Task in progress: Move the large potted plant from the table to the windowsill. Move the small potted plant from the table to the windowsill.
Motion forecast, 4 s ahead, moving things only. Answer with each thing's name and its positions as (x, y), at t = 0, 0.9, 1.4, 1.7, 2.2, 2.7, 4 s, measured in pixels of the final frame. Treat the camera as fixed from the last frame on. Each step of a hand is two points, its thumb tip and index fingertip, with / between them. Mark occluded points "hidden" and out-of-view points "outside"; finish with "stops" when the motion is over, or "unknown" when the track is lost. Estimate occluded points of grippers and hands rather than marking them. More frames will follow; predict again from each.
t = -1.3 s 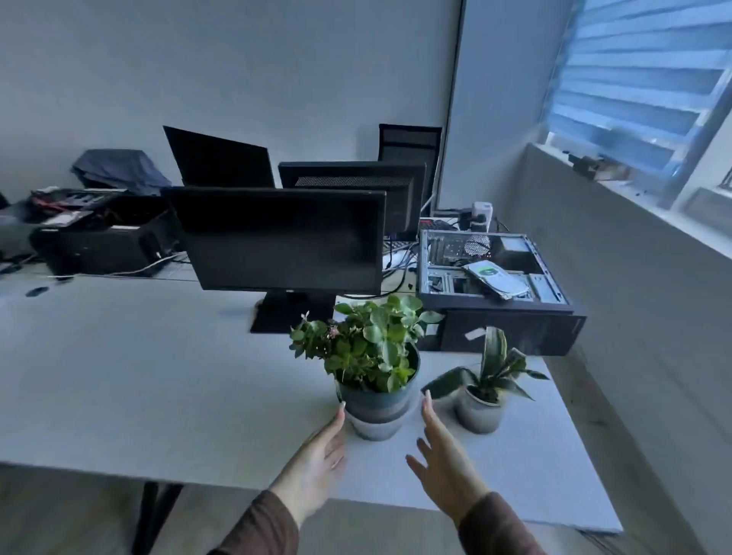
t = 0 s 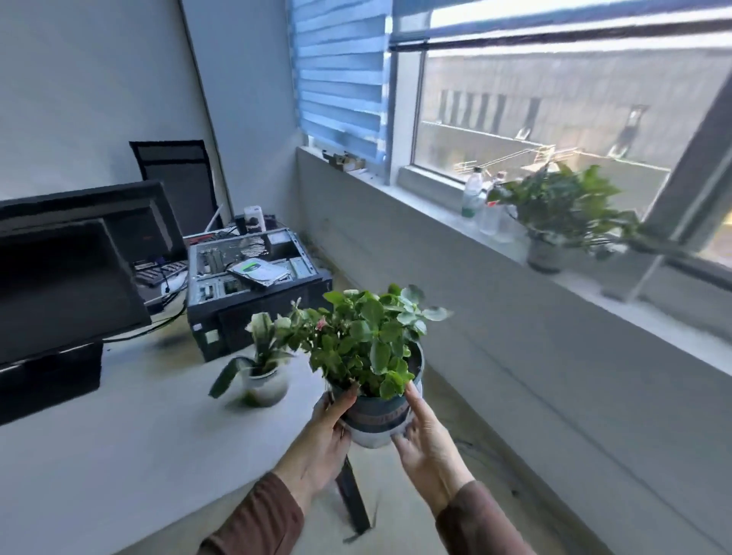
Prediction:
large leafy plant in dark gray pot: (371, 368) outside outside hidden hidden hidden hidden
small long-leaved plant in light gray pot: (262, 366) (262, 366) (262, 366) (262, 366) (262, 366) (304, 353) outside
left hand: (362, 392)/(362, 382) outside (690, 283)/(647, 313) (435, 317)/(434, 336) (248, 371)/(252, 378) (295, 354)/(305, 353) outside
right hand: (396, 385)/(387, 381) outside outside/(684, 313) (509, 298)/(477, 314) (279, 346)/(285, 355) (310, 344)/(305, 345) outside

